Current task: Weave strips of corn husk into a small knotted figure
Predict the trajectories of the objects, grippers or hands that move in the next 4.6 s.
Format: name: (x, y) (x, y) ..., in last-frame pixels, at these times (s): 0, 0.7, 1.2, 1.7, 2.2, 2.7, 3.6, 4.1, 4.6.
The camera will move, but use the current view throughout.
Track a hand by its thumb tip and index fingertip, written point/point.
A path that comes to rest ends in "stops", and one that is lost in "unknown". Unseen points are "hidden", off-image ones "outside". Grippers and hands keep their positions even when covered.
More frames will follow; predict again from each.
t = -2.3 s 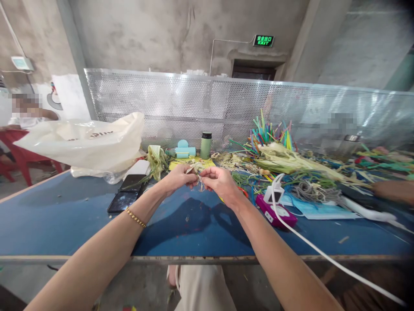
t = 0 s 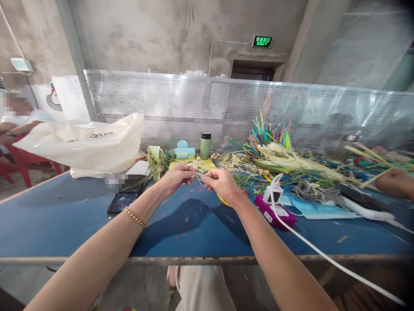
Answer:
small knotted corn husk figure: (199, 176) (205, 176) (202, 180) (201, 178) (205, 179) (188, 177) (210, 160) (220, 158) (224, 156)
left hand: (200, 175)/(195, 177) (207, 180)/(202, 182) (209, 176)/(205, 180) (206, 173)/(205, 177) (207, 176)/(206, 182) (196, 172)/(192, 174) (210, 165)/(207, 166) (208, 159)/(207, 163) (195, 170)/(197, 169)
right hand: (202, 176)/(205, 182) (205, 167)/(208, 174) (203, 169)/(205, 174) (215, 159)/(211, 167) (207, 166)/(209, 171) (218, 166)/(217, 168) (213, 164)/(213, 172) (223, 164)/(223, 166) (224, 162)/(224, 165)

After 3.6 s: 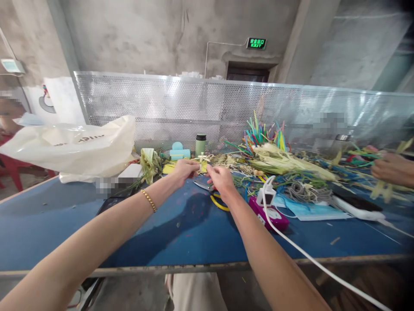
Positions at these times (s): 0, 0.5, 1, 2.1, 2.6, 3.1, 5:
small knotted corn husk figure: (202, 162) (212, 160) (216, 158) (213, 156) (216, 155) (205, 163) hidden
left hand: (202, 167)/(200, 168) (201, 162)/(200, 165) (189, 172)/(191, 171) (197, 165)/(194, 164) (198, 174)/(201, 165) (197, 172)/(196, 169) (193, 171)/(194, 170)
right hand: (206, 166)/(206, 175) (215, 166)/(215, 168) (216, 164)/(215, 168) (213, 163)/(211, 166) (214, 161)/(211, 164) (207, 169)/(207, 173) (219, 160)/(217, 167)

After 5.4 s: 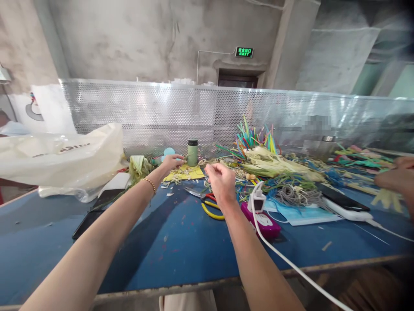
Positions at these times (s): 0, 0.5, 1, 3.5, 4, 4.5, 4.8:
left hand: (185, 162)/(184, 160) (179, 156)/(179, 157) (174, 157)/(169, 149) (182, 167)/(181, 164) (129, 151)/(134, 148) unknown
right hand: (208, 165)/(206, 172) (207, 165)/(205, 173) (205, 165)/(204, 173) (200, 169)/(202, 179) (194, 175)/(197, 183) (173, 190)/(179, 198) (153, 221)/(155, 230)

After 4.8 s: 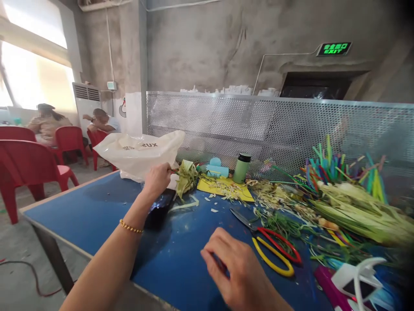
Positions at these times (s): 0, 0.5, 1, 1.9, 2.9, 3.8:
bunch of green corn husks: (186, 179) (186, 179) (186, 179) (186, 179) (186, 177) (178, 168)
narrow pale corn husk strip: (186, 205) (186, 205) (205, 200) (224, 204) (225, 209) hidden
left hand: (169, 172)/(172, 174) (177, 178)/(186, 174) (198, 205)/(198, 207) (201, 183)/(199, 185) (183, 182)/(185, 177) (165, 158)/(166, 152)
right hand: (207, 250)/(208, 262) (215, 226)/(216, 236) (218, 222)/(219, 230) (225, 214)/(229, 225) (228, 214)/(230, 223) unknown

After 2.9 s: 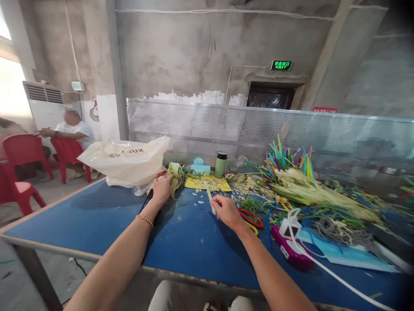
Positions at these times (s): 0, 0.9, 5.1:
bunch of green corn husks: (175, 177) (168, 169) (153, 170)
left hand: (173, 181)/(174, 177) (156, 162)/(156, 157) (152, 148)/(152, 154)

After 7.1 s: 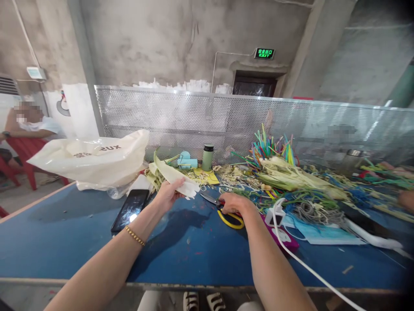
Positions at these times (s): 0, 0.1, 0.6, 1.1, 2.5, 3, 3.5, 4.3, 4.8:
scissors with red and yellow handles: (224, 210) (223, 209) (221, 189) (202, 195) hidden hidden hidden (200, 235) (200, 235)
broad pale corn husk leaf: (176, 178) (175, 177) (164, 170) (151, 168) (174, 174) (177, 179) (164, 171) (178, 180) (185, 183)
left hand: (187, 180)/(186, 180) (189, 183)/(186, 178) (172, 166)/(170, 169) (164, 163)/(164, 165) (184, 173)/(183, 169) (190, 178)/(189, 173) (176, 170)/(174, 165) (187, 182)/(188, 181) (194, 187)/(193, 188)
right hand: (227, 213)/(221, 208) (225, 211)/(220, 205) (216, 193)/(219, 193) (199, 200)/(196, 187) unknown

